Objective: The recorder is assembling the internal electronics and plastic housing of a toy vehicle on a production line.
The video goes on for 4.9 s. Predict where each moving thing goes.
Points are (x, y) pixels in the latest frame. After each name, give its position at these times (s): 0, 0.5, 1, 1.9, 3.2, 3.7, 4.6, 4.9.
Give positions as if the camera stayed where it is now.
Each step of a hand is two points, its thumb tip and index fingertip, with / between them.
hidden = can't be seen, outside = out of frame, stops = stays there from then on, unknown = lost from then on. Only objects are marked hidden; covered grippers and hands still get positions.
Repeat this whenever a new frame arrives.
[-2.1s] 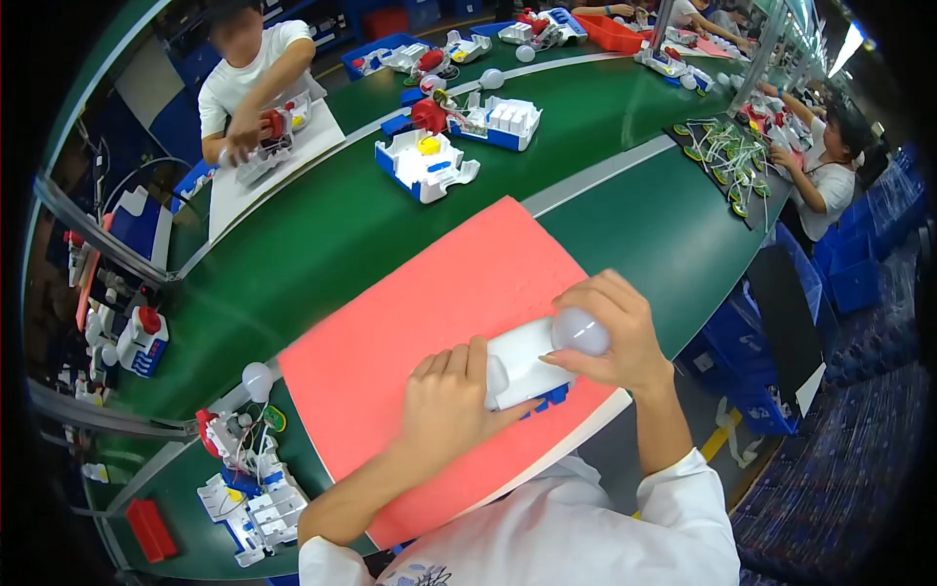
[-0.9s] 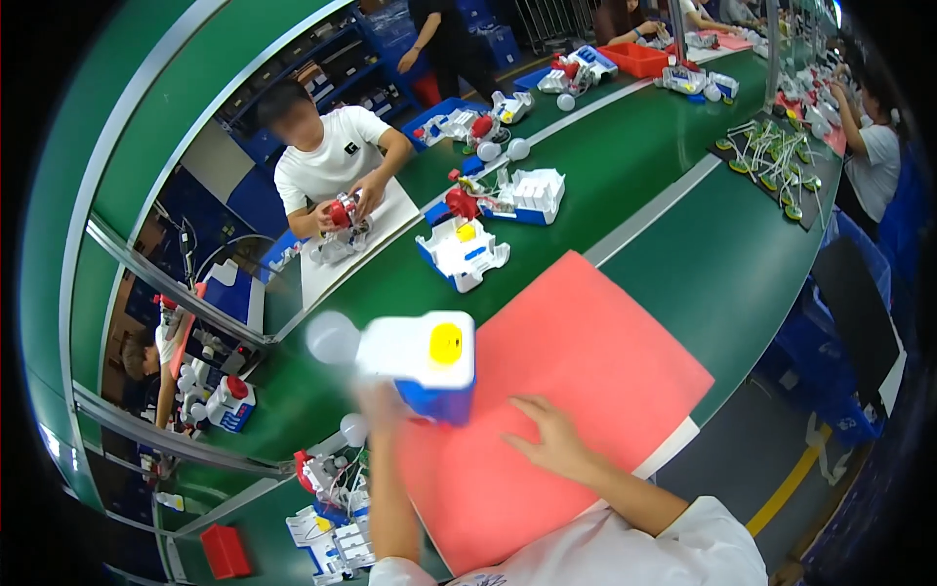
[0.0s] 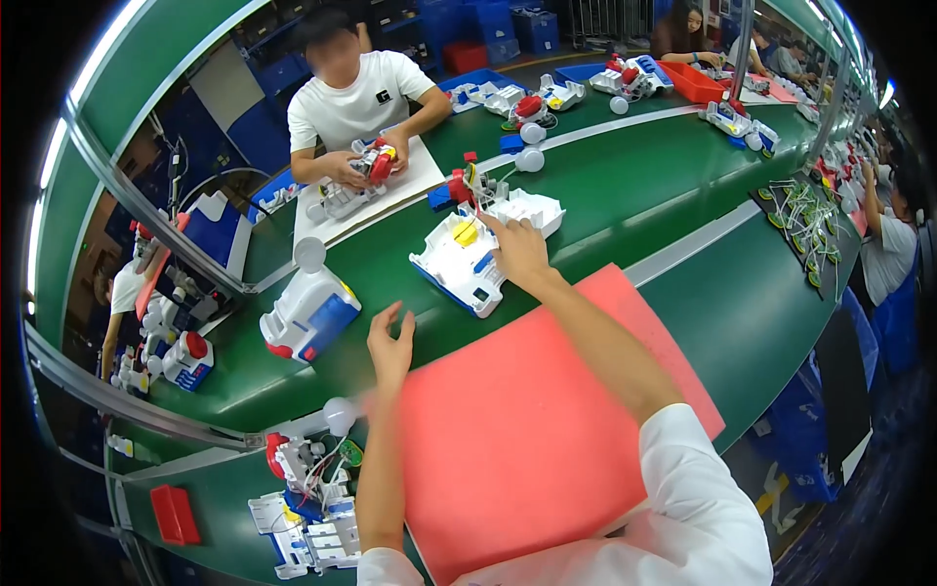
white and blue housing half with circuit board: (527, 214) (580, 367) (580, 389) stops
white and blue housing half with yellow insert: (461, 264) (598, 475) (613, 479) stops
red and white motor gearbox: (467, 185) (485, 388) (503, 401) (478, 424) (481, 426) (510, 380) (542, 382) (527, 389)
translucent white ball light: (530, 160) (456, 300) (461, 325) (627, 306) (601, 306) (575, 295) stops
yellow oval wired light: hidden (482, 436) (532, 481) stops
small blue ribbed plastic box: (441, 196) (434, 353) (486, 553) stops
left hand: (407, 311)/(395, 301) (414, 374)/(404, 339) (464, 507)/(469, 483) (498, 445)/(463, 400) (504, 444)/(467, 400) (515, 422)/(535, 371) (576, 445)/(543, 413) (593, 444)/(569, 436)
right hand: (498, 253)/(494, 219) (619, 438)/(602, 401) (466, 343)/(454, 283) (625, 320)/(621, 286) (601, 321)/(585, 287) (565, 387)/(530, 324) (557, 413)/(542, 349) (548, 422)/(525, 360)

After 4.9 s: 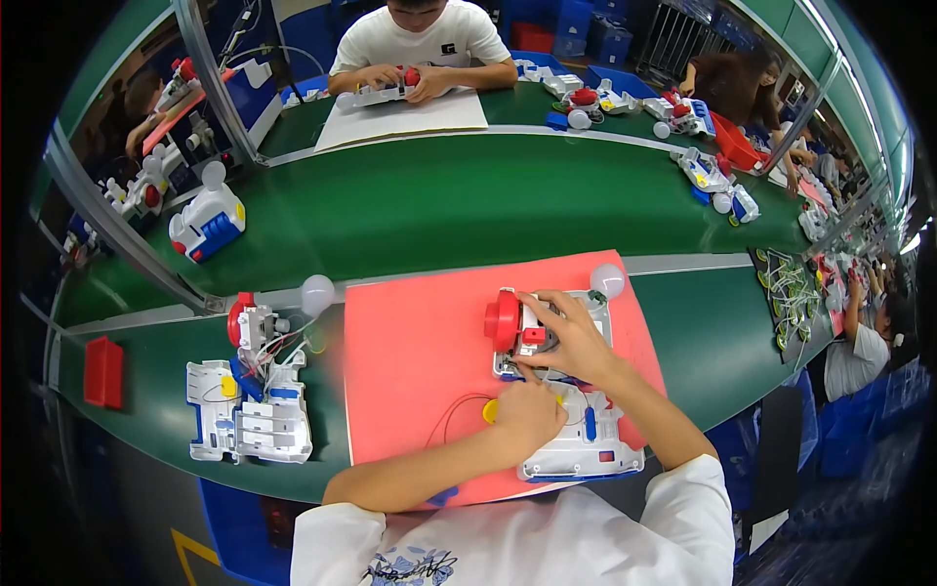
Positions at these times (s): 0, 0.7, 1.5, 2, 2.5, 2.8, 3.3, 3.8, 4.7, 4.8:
white and blue housing half with yellow insert: (583, 437) (583, 437) (583, 437) (583, 437) (583, 437) (583, 437) (583, 437) (583, 437) (565, 439) (560, 441)
red and white motor gearbox: (514, 324) (509, 322) (491, 300) (494, 315) (496, 317) (497, 320) (485, 322) (486, 318) (541, 305) (541, 305)
left hand: (554, 402)/(531, 390) (505, 326)/(506, 296) (485, 306)/(483, 276) (497, 324)/(489, 287) (535, 292)/(539, 291) (533, 309)/(537, 292) (521, 296)/(519, 292) (528, 296)/(528, 284) (469, 419)/(470, 391) (495, 465)/(501, 430)
right hand: (521, 363)/(521, 295) (569, 346)/(587, 289) (535, 308)/(538, 289) (537, 307)/(538, 303) (534, 318)/(542, 302) (544, 317)/(541, 302) (530, 316)/(530, 307) (525, 326)/(520, 324) (602, 485)/(601, 429) (597, 508)/(591, 451)

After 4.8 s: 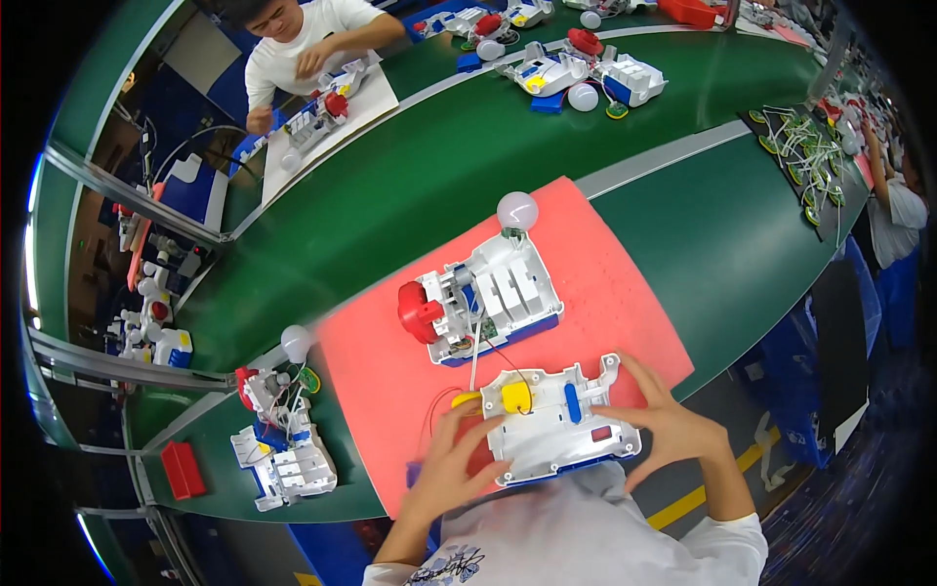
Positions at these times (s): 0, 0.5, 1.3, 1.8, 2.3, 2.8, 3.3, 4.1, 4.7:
white and blue housing half with yellow insert: (558, 420) (562, 422) (526, 457) stops
yellow oval wired light: (466, 400) (475, 416) (490, 331) (531, 294) (573, 299) (573, 345) (548, 346) (571, 288) (589, 266)
left hand: (499, 457)/(494, 422) (480, 428)/(475, 401) (479, 348)/(478, 321) (514, 335)/(508, 276) (513, 393)/(516, 357) (541, 295)/(539, 281) (538, 386)/(523, 347) (481, 356)/(483, 349) (497, 338)/(494, 328)
right hand: (618, 484)/(600, 421) (637, 450)/(641, 443) (512, 372)/(497, 305) (507, 380)/(521, 327) (570, 317)/(560, 284) (562, 379)/(552, 345) (535, 370)/(535, 331) (571, 301)/(556, 289) (583, 269)/(575, 265)

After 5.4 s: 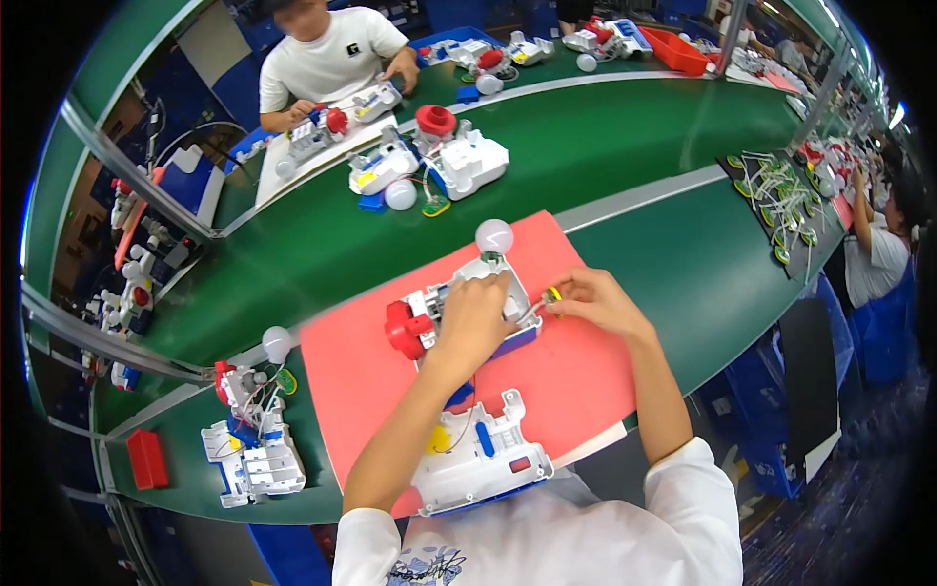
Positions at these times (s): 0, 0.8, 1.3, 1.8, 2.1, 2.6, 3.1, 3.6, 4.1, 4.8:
white and blue housing half with yellow insert: (477, 457) (477, 457) (477, 457) (447, 467) (453, 464) (356, 379) (360, 349) (362, 348) (369, 346) (317, 320)
yellow oval wired light: (552, 296) (537, 309) (535, 301) (535, 301) (535, 301) (535, 301) (535, 301) (535, 301) hidden hidden
small blue ribbed plastic box: (460, 394) (453, 389) (447, 386) (439, 385) (433, 377) (471, 360) (460, 352) (465, 362) (462, 362) (456, 360)
left hand: (511, 323)/(505, 282) (515, 329)/(510, 289) (453, 394)/(446, 356) (420, 455)/(400, 416) (455, 526)/(432, 497) (300, 438)/(317, 410) (317, 374)/(307, 367) (452, 384)/(440, 367) (344, 365)/(326, 369) (296, 350)/(270, 337)
right hand: (549, 309)/(546, 293) (541, 320)/(529, 298) (562, 383)/(538, 359) (519, 442)/(490, 425) (444, 375)/(412, 347) (498, 362)/(475, 350) (488, 350)/(463, 339) (501, 360)/(472, 353) (495, 356)/(468, 344) (448, 323)/(429, 265)

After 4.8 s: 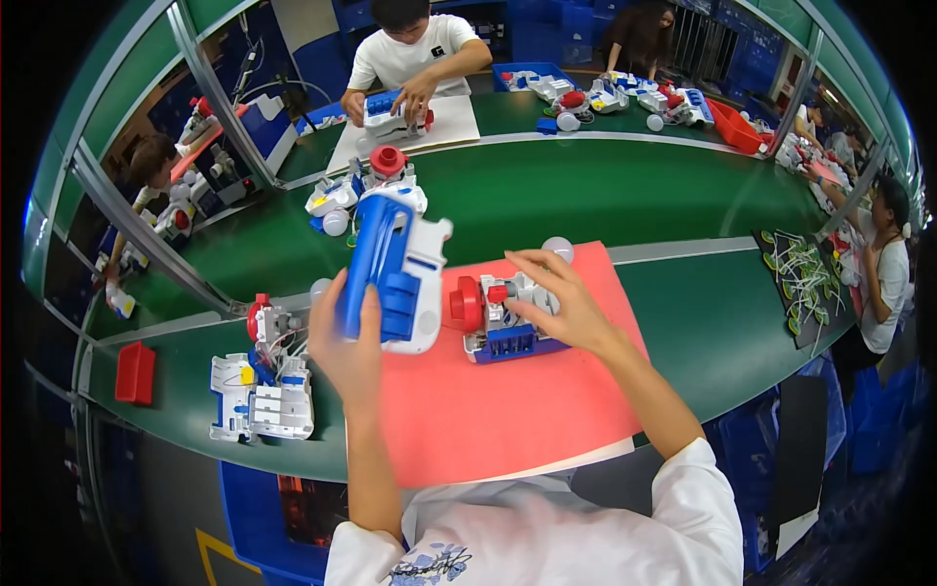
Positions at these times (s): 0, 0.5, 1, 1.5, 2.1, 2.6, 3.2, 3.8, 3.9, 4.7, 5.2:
white and blue housing half with circuit board: (518, 316) (518, 316) (518, 316) (518, 316) (518, 316) (518, 316) (518, 316) (518, 316) (518, 316) (518, 316) (512, 338)
white and blue housing half with yellow insert: (395, 272) (591, 255) (632, 287) (568, 271) (575, 275) (527, 283) (522, 294) (527, 292) (520, 301) (523, 318) (510, 315)
red and white motor gearbox: (479, 303) (479, 303) (479, 303) (479, 303) (479, 303) (479, 303) (460, 290) (460, 299) stops
left hand: (369, 292)/(345, 273) (567, 324)/(558, 268) (556, 325)/(558, 319) (541, 312)/(533, 304) (538, 301)/(542, 292) (508, 276)/(517, 269) (467, 310)/(466, 278) (470, 313)/(466, 275) (470, 314)/(462, 273) (476, 320)/(458, 285) (477, 324)/(457, 281)
right hand: (514, 307)/(511, 252) (596, 262)/(580, 240) (669, 311)/(619, 257) (601, 313)/(556, 244) (618, 325)/(558, 244) (558, 324)/(499, 240) (548, 338)/(499, 250) (547, 343)/(510, 249) (540, 349)/(501, 258) (543, 358)/(503, 290) (554, 353)/(523, 279)

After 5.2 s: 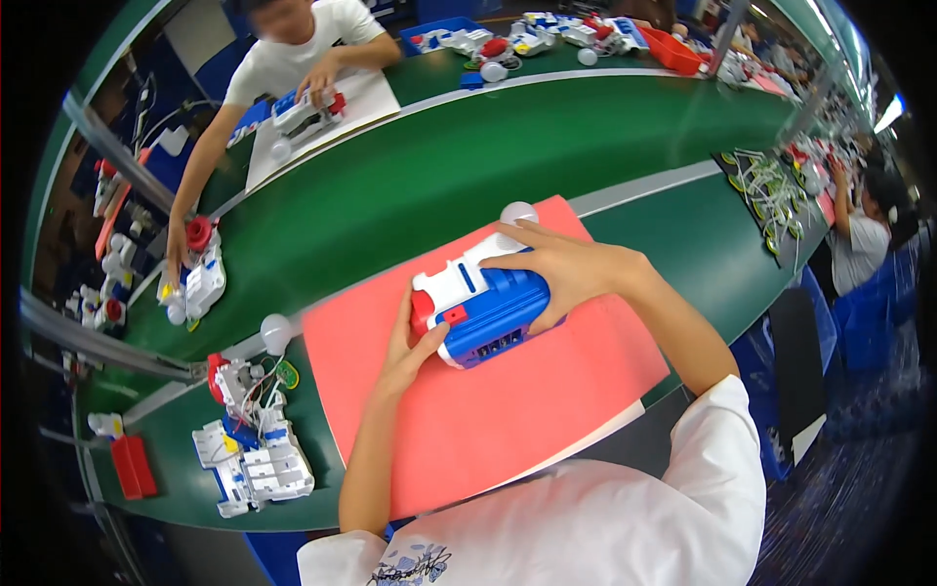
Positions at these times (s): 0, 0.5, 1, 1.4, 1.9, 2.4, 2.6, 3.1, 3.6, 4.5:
white and blue housing half with circuit board: (495, 341) (511, 335) (535, 332) (541, 324) (497, 329) (499, 338) (524, 364) (542, 352) (539, 347) (462, 294)
white and blue housing half with yellow insert: (480, 300) (499, 291) (498, 295) (508, 293) (474, 305) (486, 314) (522, 390) (546, 379) (542, 378) (460, 330)
red and white motor gearbox: (423, 312) (461, 300) (452, 300) (445, 300) (437, 300) (429, 313) (449, 401) (436, 406) hidden hidden
translucent white ball light: (518, 217) (533, 215) (556, 222) (557, 218) (531, 216) (542, 219) (614, 345) (607, 337) (605, 326) (534, 281)
yellow oval wired light: hidden (560, 282) (531, 300) (549, 299) hidden hidden hidden hidden hidden hidden
small blue ribbed plastic box: (498, 346) (510, 340) hidden hidden hidden hidden (539, 416) (569, 402) (562, 405) (485, 354)
left hand: (447, 323)/(412, 276) (468, 331)/(446, 233) (501, 338)/(521, 245) (508, 338)/(519, 242) (396, 283)/(376, 271) (428, 304)/(403, 270) (486, 417)/(455, 343) (555, 407)/(512, 334) (551, 389)/(507, 327) (435, 338)/(415, 271)
right hand: (540, 334)/(486, 260) (522, 332)/(544, 255) (499, 351)/(532, 275) (536, 315)/(540, 254) (508, 267)/(523, 247) (538, 292)/(549, 263) (546, 401)/(573, 314) (567, 388)/(588, 304) (587, 364)/(590, 297) (517, 315)/(545, 232)

